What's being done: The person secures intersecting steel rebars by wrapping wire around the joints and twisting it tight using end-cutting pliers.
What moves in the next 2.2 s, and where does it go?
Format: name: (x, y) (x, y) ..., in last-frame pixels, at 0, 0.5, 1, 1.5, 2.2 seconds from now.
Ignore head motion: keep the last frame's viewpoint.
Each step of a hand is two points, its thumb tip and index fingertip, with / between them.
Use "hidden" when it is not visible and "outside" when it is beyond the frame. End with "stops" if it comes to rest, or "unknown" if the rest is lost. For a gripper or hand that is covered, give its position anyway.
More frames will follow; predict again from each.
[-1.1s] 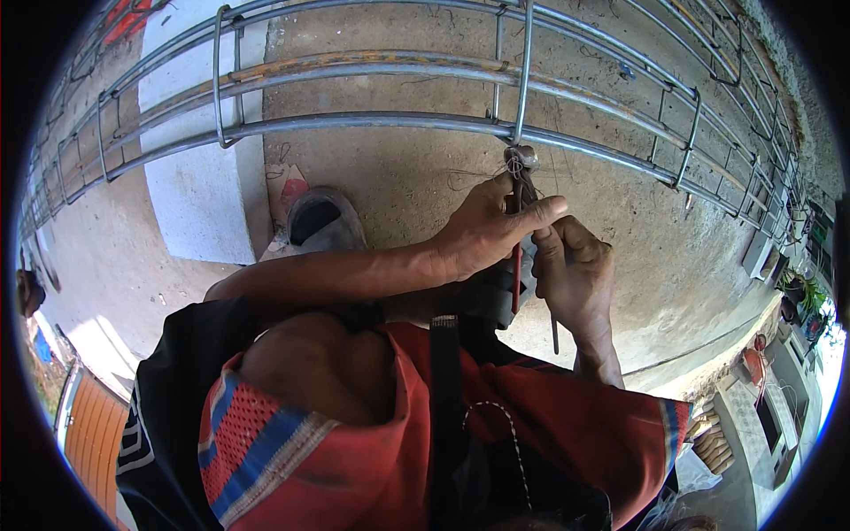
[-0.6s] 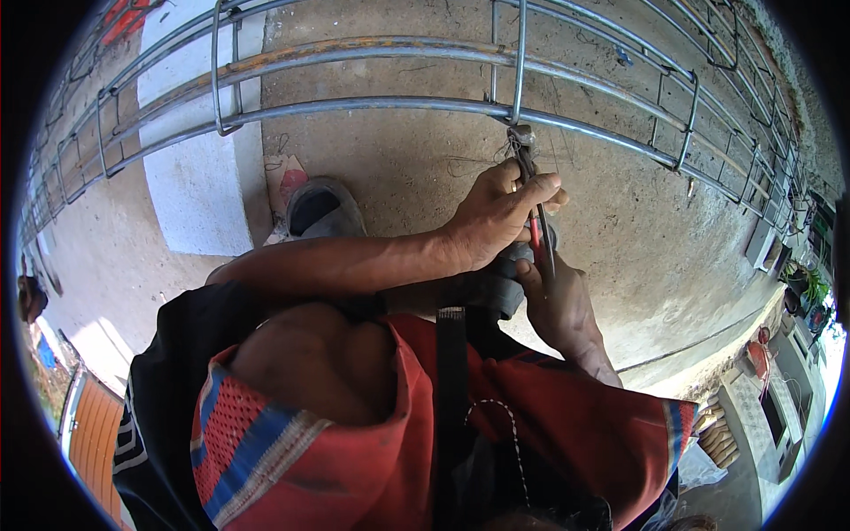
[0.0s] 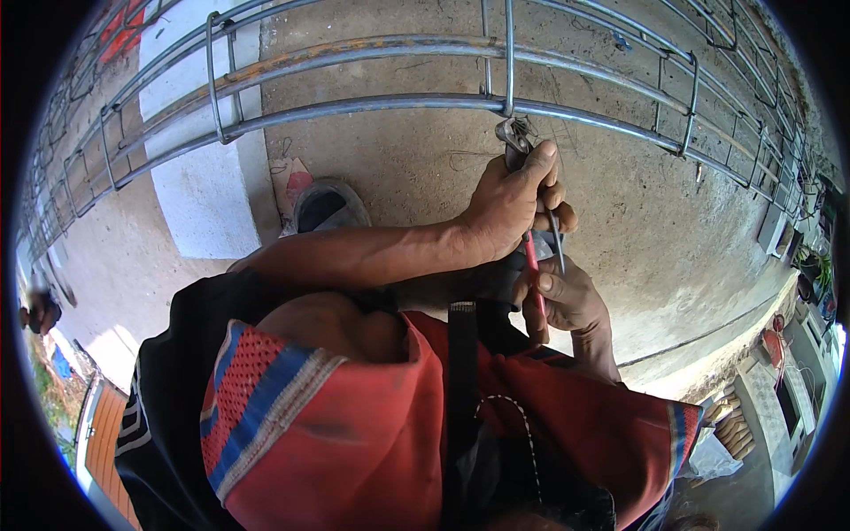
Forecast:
end-cutting pliers with red handle: (531, 202) (546, 198) (547, 202) (583, 205) (564, 212)
left hand: (553, 146)/(547, 184) (559, 147)/(563, 175) (565, 135)/(558, 181) (581, 140)/(585, 189) (585, 174)/(608, 209)
right hand: (549, 272)/(527, 289) (551, 254)/(584, 234) (586, 237)/(527, 285) (575, 297)/(614, 260) (590, 251)/(560, 306)

